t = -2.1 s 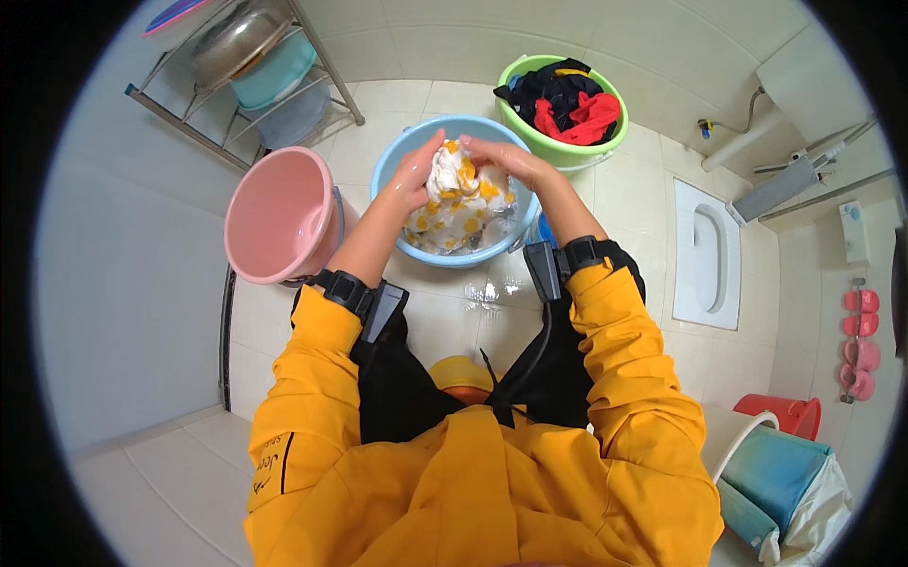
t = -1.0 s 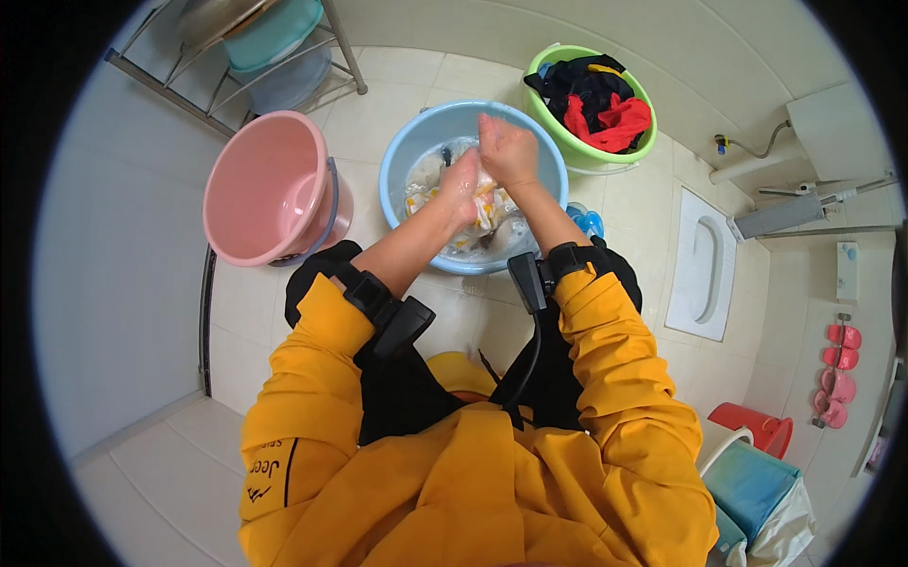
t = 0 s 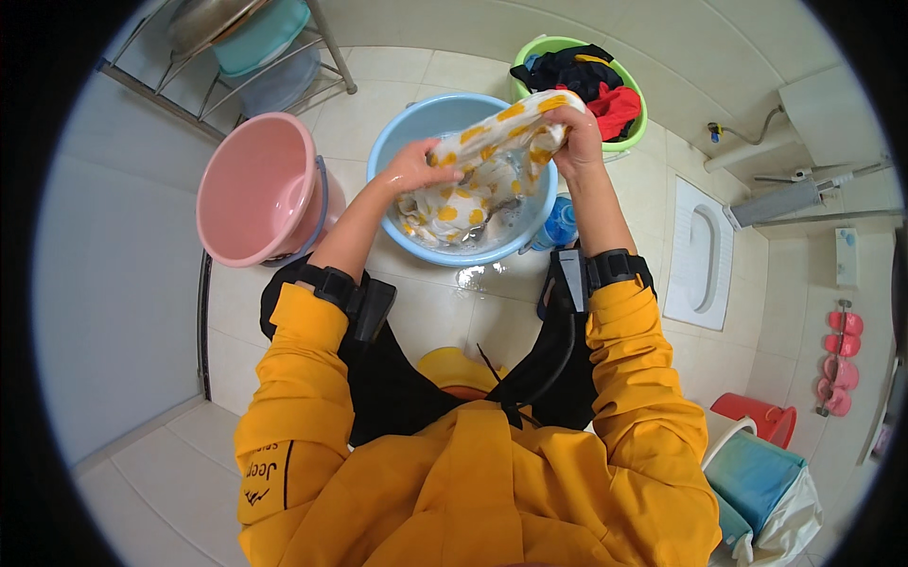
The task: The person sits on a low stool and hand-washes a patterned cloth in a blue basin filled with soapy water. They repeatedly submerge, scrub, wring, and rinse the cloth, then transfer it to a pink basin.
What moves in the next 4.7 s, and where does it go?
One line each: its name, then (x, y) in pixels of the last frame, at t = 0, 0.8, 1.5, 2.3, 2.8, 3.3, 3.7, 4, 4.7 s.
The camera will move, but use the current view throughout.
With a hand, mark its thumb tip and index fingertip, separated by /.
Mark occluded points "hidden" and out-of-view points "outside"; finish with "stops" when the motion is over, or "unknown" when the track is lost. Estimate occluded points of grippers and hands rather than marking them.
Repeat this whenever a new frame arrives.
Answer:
white cloth with yellow-orange print: (480, 163) (467, 220) (492, 171) (472, 213) (461, 192) (434, 188) (455, 168) (470, 168) (441, 166)
left hand: (455, 173)/(455, 156) (453, 139)/(470, 142) (455, 197)/(462, 176) (457, 143)/(475, 147) (479, 145)/(468, 159) (429, 142)/(429, 162) (430, 169)/(438, 169) (433, 191)/(432, 171) (415, 109)/(422, 105)
right hand: (547, 114)/(544, 102) (439, 137)/(449, 147) (530, 113)/(525, 103) (452, 137)/(455, 143) (486, 192)/(477, 165) (456, 197)/(462, 188) (493, 124)/(487, 120) (485, 110)/(487, 111) (476, 157)/(477, 151)

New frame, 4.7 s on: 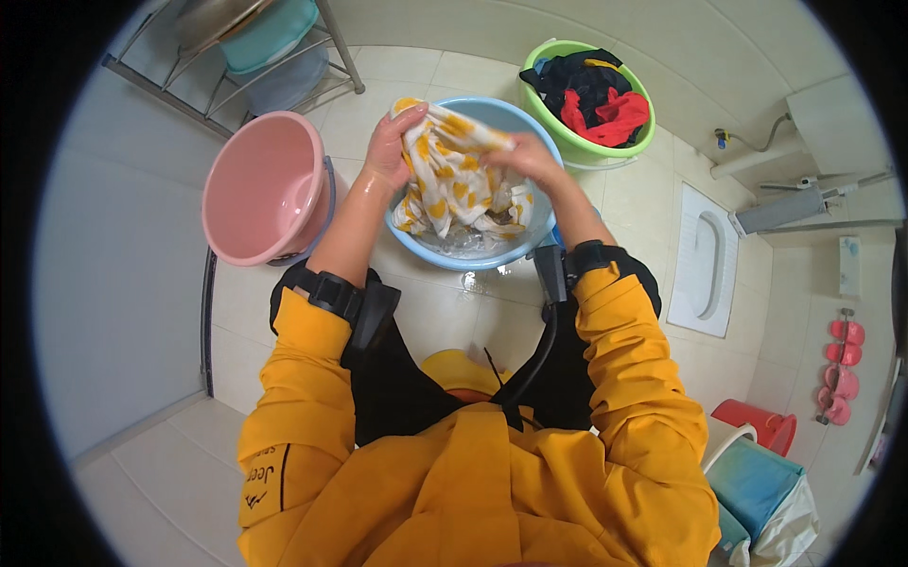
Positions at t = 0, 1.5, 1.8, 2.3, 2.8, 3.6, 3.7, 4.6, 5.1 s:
white cloth with yellow-orange print: (450, 170) (470, 197) (442, 172) (496, 170) (476, 218) (470, 202) (466, 204) (487, 203) (464, 193)
left hand: (425, 112)/(432, 108) (482, 161)/(475, 148) (421, 120)/(427, 100) (449, 125)/(466, 125) (468, 131)/(484, 138) (497, 157)/(483, 156) (495, 148)/(487, 151) (468, 132)/(481, 132) (480, 129)/(479, 133)
right hand: (485, 161)/(486, 155) (482, 136)/(475, 135) (477, 168)/(478, 154) (429, 150)/(435, 149) (469, 120)/(475, 133) (492, 115)/(485, 123) (493, 123)/(483, 122) (458, 127)/(466, 131) (502, 108)/(509, 120)

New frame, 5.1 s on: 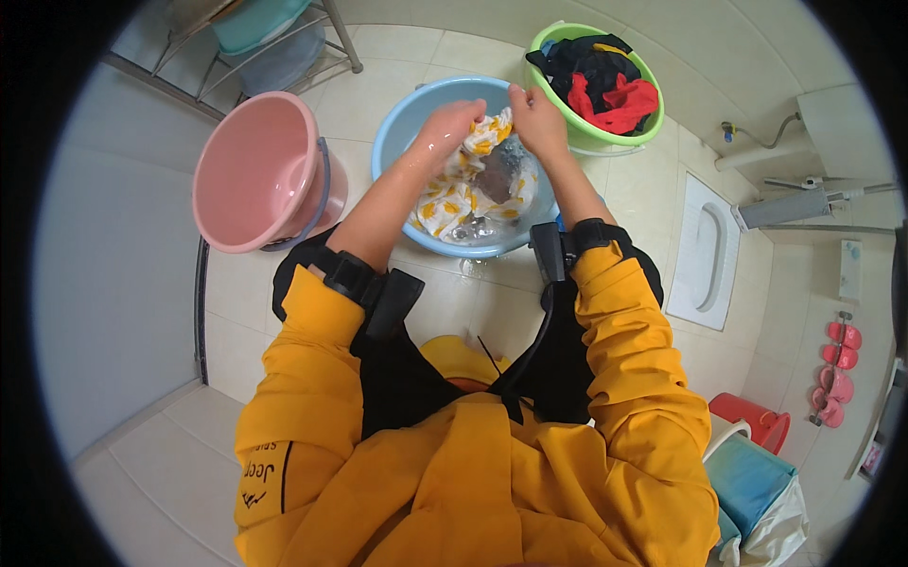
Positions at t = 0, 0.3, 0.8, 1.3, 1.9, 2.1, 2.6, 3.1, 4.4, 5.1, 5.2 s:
white cloth with yellow-orange print: (465, 177) (459, 179) (442, 179) (478, 143) (448, 130) (445, 122) (486, 131) (486, 158) (492, 165) (478, 171) (483, 169)
left hand: (484, 111)/(483, 116) (477, 130)/(462, 107) (445, 91)/(445, 95) (455, 98)/(470, 97) (384, 49)/(425, 44) (332, 52)/(386, 34) (423, 71)/(434, 71) (468, 110)/(482, 110) (465, 110)/(486, 112) (486, 165)/(468, 114) (486, 175)/(478, 131)
right hand: (508, 89)/(514, 103) (505, 112)/(495, 116) (505, 165)/(506, 167) (527, 108)/(518, 96) (459, 174)/(454, 154) (499, 124)/(489, 104) (552, 100)/(546, 75) (479, 102)/(484, 106) (466, 102)/(474, 108) (480, 104)/(485, 120) (473, 101)/(474, 115)

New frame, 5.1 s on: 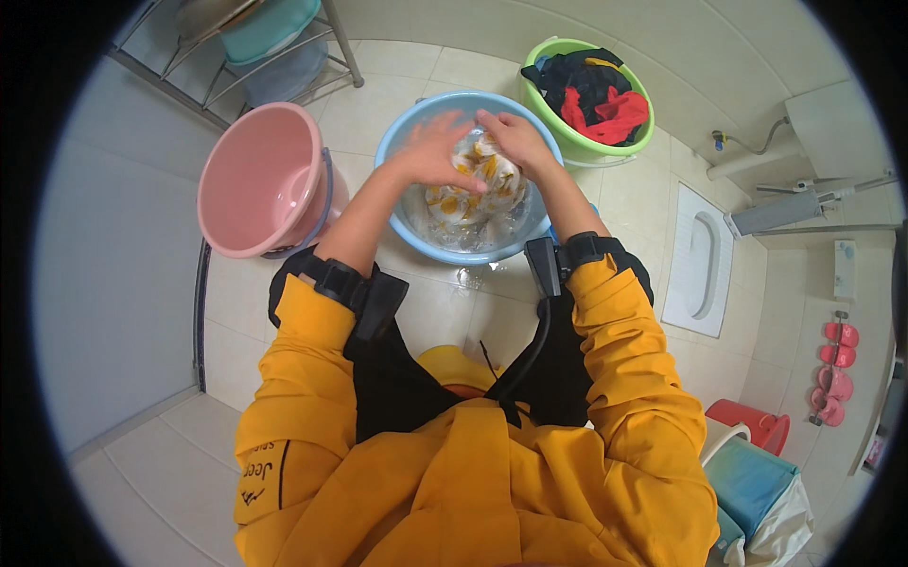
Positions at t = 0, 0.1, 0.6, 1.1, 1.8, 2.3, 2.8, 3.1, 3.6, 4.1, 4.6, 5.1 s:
white cloth with yellow-orange print: (475, 181) (480, 179) (446, 147) (469, 156) (483, 160) (470, 174) (470, 123) (504, 165) (464, 203) (480, 181) (442, 145) (449, 155)
left hand: (483, 174)/(466, 126) (483, 184)/(475, 143) (419, 105)/(421, 77) (446, 113)/(455, 105) (479, 126)/(487, 127) (484, 161)/(474, 142) (421, 107)/(415, 89) (439, 107)/(466, 109) (453, 121)/(475, 123) (493, 173)/(487, 134) (435, 118)/(448, 93) (437, 102)/(460, 108)
right hand: (477, 117)/(481, 133) (471, 114)/(471, 127) (470, 174)/(470, 156) (507, 116)/(506, 91) (504, 96)/(510, 106) (482, 132)/(476, 122) (523, 119)/(520, 99) (448, 139)/(455, 117) (451, 134)/(459, 130) (488, 99)/(495, 113) (464, 173)/(460, 148) (487, 116)/(495, 93)

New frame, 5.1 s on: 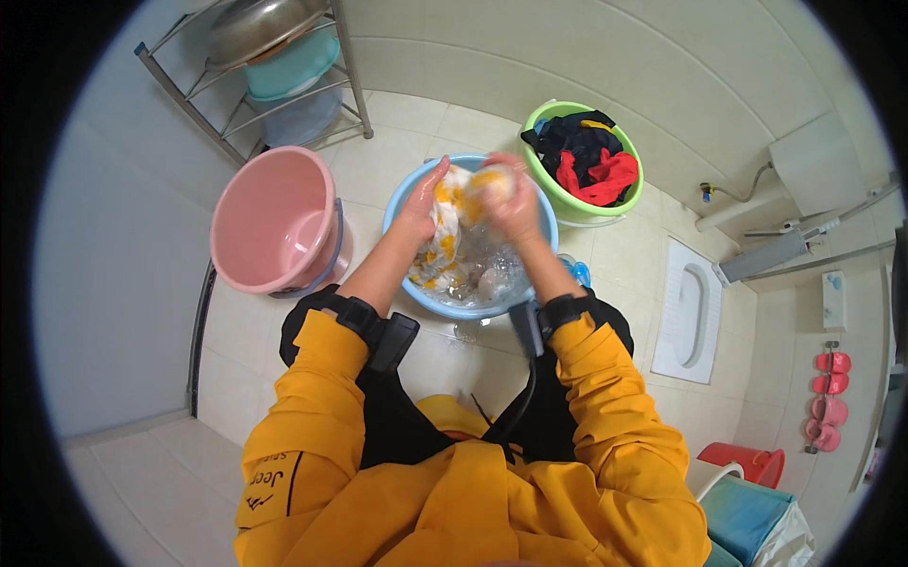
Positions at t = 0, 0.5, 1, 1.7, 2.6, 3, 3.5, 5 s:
white cloth with yellow-orange print: (454, 215) (458, 262) (457, 226) (467, 200) (458, 201) (457, 190) (461, 204) (475, 224)
left hand: (445, 164)/(466, 171) (457, 182)/(469, 186) (447, 156)/(472, 168) (442, 191)/(439, 168) (432, 166)/(448, 155) (422, 153)/(439, 141) (447, 166)/(464, 160) (470, 173)/(493, 185)
right hand: (491, 182)/(498, 160) (461, 195)/(467, 197) (492, 183)/(476, 183) (519, 177)/(508, 170) (508, 166)/(468, 178) (541, 164)/(517, 164) (498, 168)/(508, 169) (509, 178)/(508, 169)

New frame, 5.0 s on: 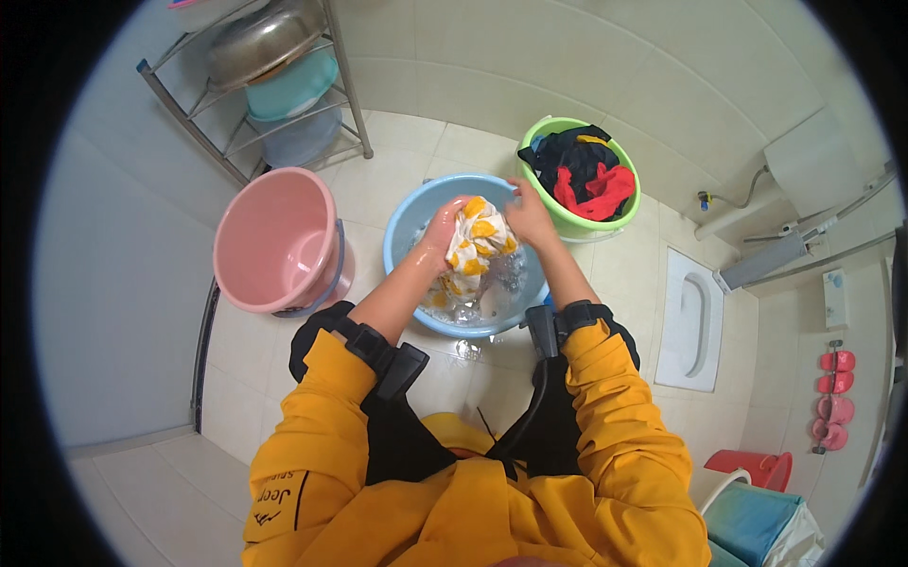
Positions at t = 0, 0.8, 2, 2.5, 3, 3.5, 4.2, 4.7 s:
white cloth with yellow-orange print: (474, 244) (513, 209) (468, 239) (459, 240) (476, 233) (493, 238) (484, 250) (503, 223)
left hand: (468, 193)/(491, 205) (485, 216)/(481, 203) (453, 199)/(474, 206) (443, 191)/(455, 191) (435, 186)/(434, 191) (454, 199)/(469, 207) (474, 197)/(486, 203) (505, 253)/(492, 199)
right hand: (506, 197)/(506, 188) (561, 192)/(547, 150) (498, 200)/(511, 217) (467, 215)/(460, 232) (526, 200)/(536, 189) (538, 184)/(532, 169) (484, 190)/(486, 193) (523, 177)/(526, 170)

